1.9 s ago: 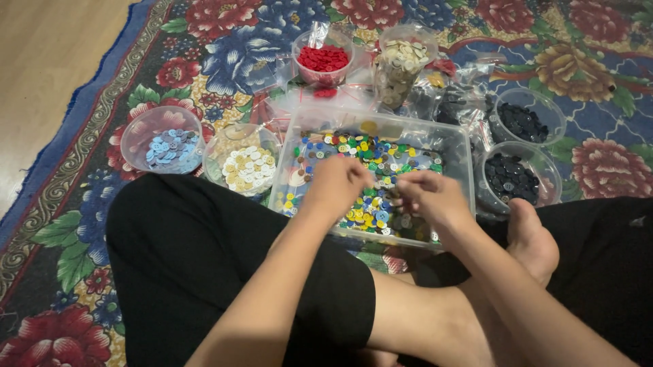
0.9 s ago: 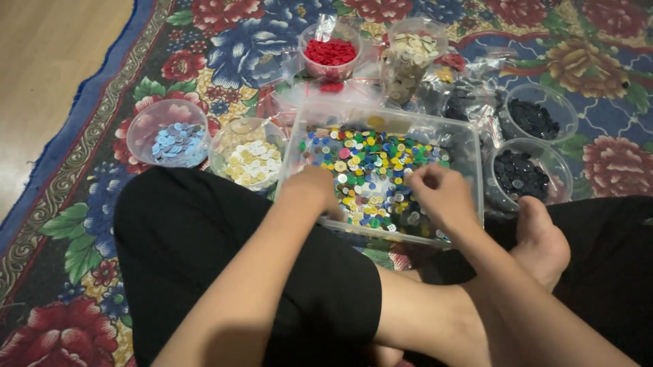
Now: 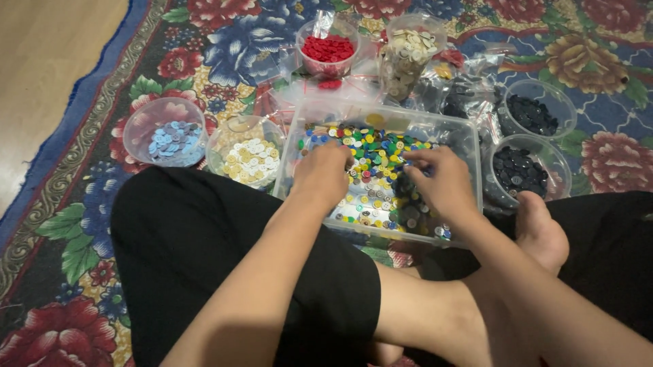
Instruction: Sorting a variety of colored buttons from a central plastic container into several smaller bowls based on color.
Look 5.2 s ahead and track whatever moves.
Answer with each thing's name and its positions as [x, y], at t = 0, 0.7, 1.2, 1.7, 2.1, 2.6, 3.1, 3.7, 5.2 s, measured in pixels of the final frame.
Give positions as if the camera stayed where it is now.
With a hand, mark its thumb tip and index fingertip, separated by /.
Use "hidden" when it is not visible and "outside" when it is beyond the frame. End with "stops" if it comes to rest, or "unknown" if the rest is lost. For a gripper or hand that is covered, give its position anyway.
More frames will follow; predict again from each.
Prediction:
small white button: hidden hidden [411, 152] [399, 158] [397, 146] hidden hidden hidden hidden
left hand: [341, 175]/[348, 167] [340, 166]/[344, 151] [359, 142]/[358, 143] [395, 157]/[398, 160] [381, 143]/[387, 140] [299, 135]/[301, 127] [342, 145]/[345, 146] [340, 143]/[342, 132] [327, 159]/[337, 152]
right hand: [410, 173]/[403, 160] [410, 157]/[404, 148] [412, 154]/[415, 150] [401, 159]/[398, 150] [416, 143]/[409, 148] [416, 152]/[410, 159] [416, 156]/[408, 164] [407, 159]/[408, 157] [411, 161]/[405, 155]

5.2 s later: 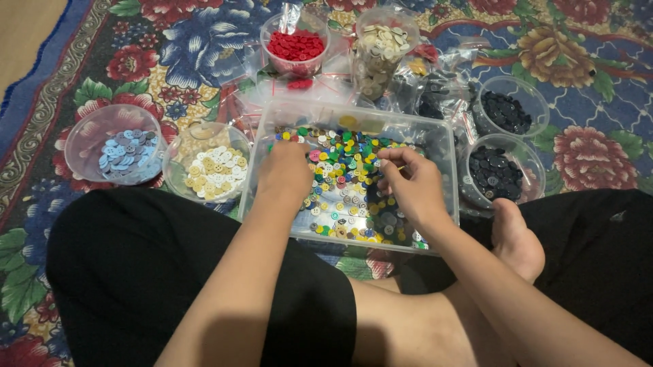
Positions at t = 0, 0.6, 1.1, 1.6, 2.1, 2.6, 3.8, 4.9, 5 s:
left hand: [297, 163]/[308, 154] [290, 162]/[301, 157] [349, 187]/[361, 190] [308, 163]/[313, 158] [297, 163]/[296, 160] [320, 219]/[316, 221] [294, 167]/[296, 162] [326, 180]/[338, 156] [328, 172]/[336, 165]
right hand: [385, 164]/[379, 158] [380, 167]/[378, 161] [393, 168]/[387, 153] [397, 166]/[395, 164] [391, 173]/[385, 163] [365, 186]/[359, 184] [368, 183]/[351, 181] [361, 181]/[352, 179] [377, 169]/[370, 165]

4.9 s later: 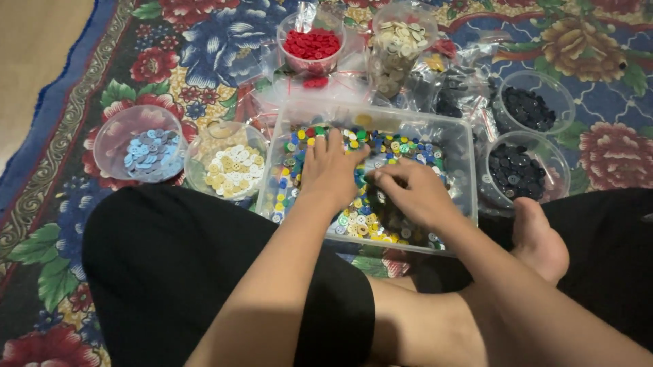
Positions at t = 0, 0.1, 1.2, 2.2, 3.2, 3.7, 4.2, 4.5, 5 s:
left hand: [347, 174]/[360, 150] [349, 167]/[357, 160] [354, 127]/[358, 144] [324, 107]/[326, 116] [316, 113]/[314, 129] [251, 146]/[233, 147] [313, 143]/[316, 145] [313, 147]/[317, 148] [319, 150]/[320, 148]
right hand: [382, 175]/[374, 173] [399, 164]/[392, 159] [396, 153]/[388, 151] [413, 160]/[405, 159] [371, 167]/[366, 172] [360, 160]/[355, 145] [371, 155]/[369, 153] [385, 155]/[384, 149] [380, 160]/[378, 154]

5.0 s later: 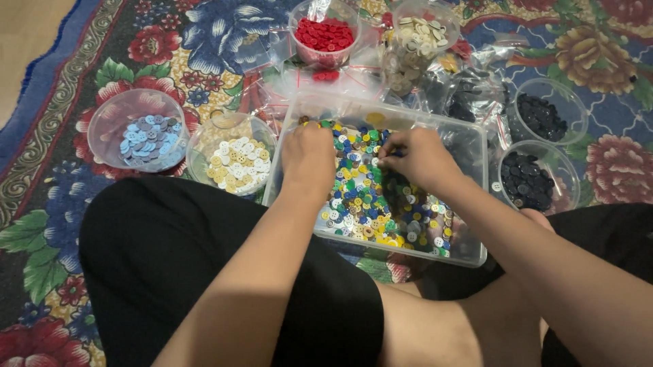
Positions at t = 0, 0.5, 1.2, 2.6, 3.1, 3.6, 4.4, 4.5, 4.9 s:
left hand: [320, 150]/[321, 148] [327, 138]/[331, 132] [312, 140]/[318, 134] [296, 106]/[302, 118] [243, 140]/[216, 119] [242, 139]/[239, 142] [215, 133]/[229, 122] [253, 137]/[266, 128] [325, 203]/[315, 193]
right hand: [384, 164]/[382, 157] [385, 140]/[391, 145] [362, 160]/[356, 150] [349, 142]/[352, 139] [348, 148]/[353, 144] [349, 141]/[348, 152] [254, 140]/[243, 122] [307, 135]/[304, 126] [404, 217]/[411, 219]

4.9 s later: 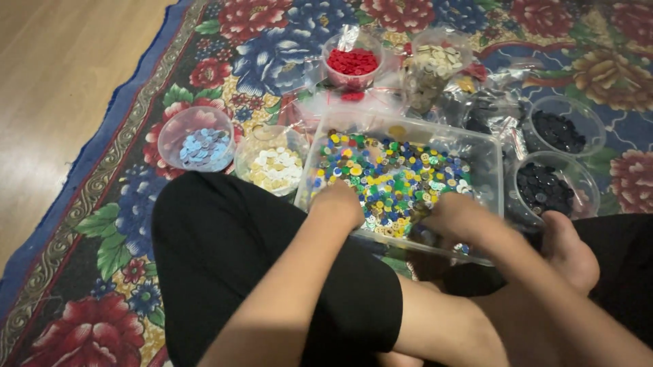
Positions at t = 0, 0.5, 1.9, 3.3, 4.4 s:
left hand: [352, 209]/[342, 201] [355, 202]/[367, 191] [388, 204]/[389, 205] [381, 181]/[386, 174] [382, 205]/[387, 198]
right hand: [426, 222]/[434, 225] [427, 208]/[417, 191] [408, 228]/[405, 222] [402, 218]/[400, 211] [414, 196]/[413, 199]

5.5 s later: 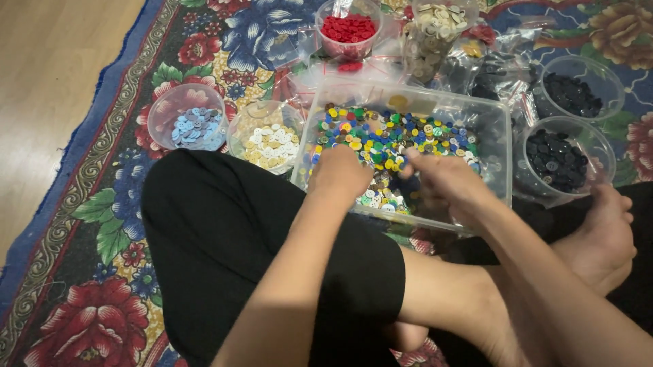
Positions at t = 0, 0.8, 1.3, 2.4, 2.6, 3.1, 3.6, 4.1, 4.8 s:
left hand: [359, 170]/[351, 169] [347, 181]/[346, 175] [367, 139]/[366, 160] [325, 115]/[326, 121] [271, 92]/[265, 88] [280, 126]/[280, 114] [336, 174]/[333, 162] [335, 171]/[334, 162] [317, 136]/[319, 116]
right hand: [410, 156]/[412, 176] [400, 183]/[402, 185] [442, 139]/[451, 150] [373, 184]/[369, 182] [388, 184]/[373, 174] [363, 185]/[358, 184] [358, 170]/[358, 175] [358, 176]/[341, 164] [368, 190]/[345, 165]

